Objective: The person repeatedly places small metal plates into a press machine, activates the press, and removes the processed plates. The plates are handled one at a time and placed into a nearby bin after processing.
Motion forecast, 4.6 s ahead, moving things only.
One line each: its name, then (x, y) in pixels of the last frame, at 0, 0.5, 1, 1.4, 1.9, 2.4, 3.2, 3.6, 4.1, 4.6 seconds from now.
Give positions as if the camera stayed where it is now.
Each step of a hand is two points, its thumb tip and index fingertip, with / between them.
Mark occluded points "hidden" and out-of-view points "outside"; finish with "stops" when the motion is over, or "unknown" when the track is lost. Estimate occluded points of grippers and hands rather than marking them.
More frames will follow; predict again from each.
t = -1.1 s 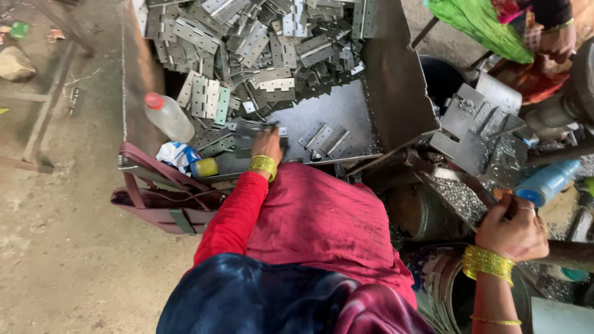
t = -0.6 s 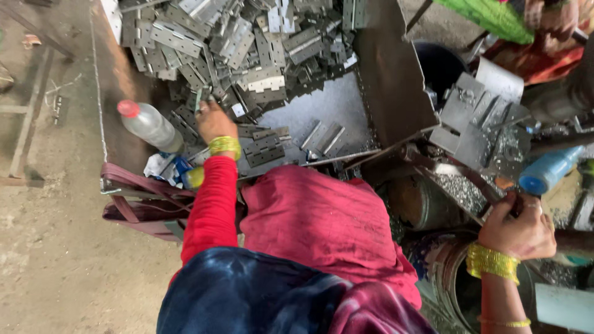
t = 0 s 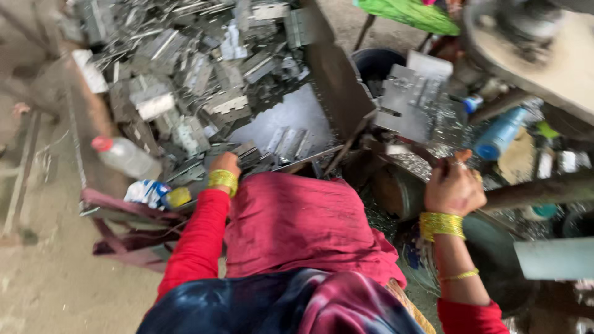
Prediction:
steel hinge plate: (232, 155) (394, 95) (396, 99) (395, 99) (397, 99) (396, 100) (395, 101) (399, 93) (400, 88) (401, 87)
bent metal press lever: (422, 155) (411, 161) (400, 170) (395, 170) (391, 183) (386, 189) (387, 189) (394, 181) (393, 179) (393, 190)
left hand: (238, 164)/(238, 161) (387, 120)/(390, 100) (401, 136)/(394, 118) (393, 134)/(387, 122) (393, 134)/(389, 120) (387, 132)/(387, 122) (389, 129)/(388, 121) (393, 122)/(393, 113) (392, 117)/(393, 107) (396, 120)/(401, 103)
right hand: (439, 165)/(445, 164) (414, 176)/(421, 177) (392, 190)/(412, 184) (391, 192)/(408, 187) (391, 199)/(400, 201) (383, 208)/(392, 209) (383, 210)/(394, 209) (391, 199)/(403, 202) (389, 200)/(401, 202) (390, 212)/(398, 213)

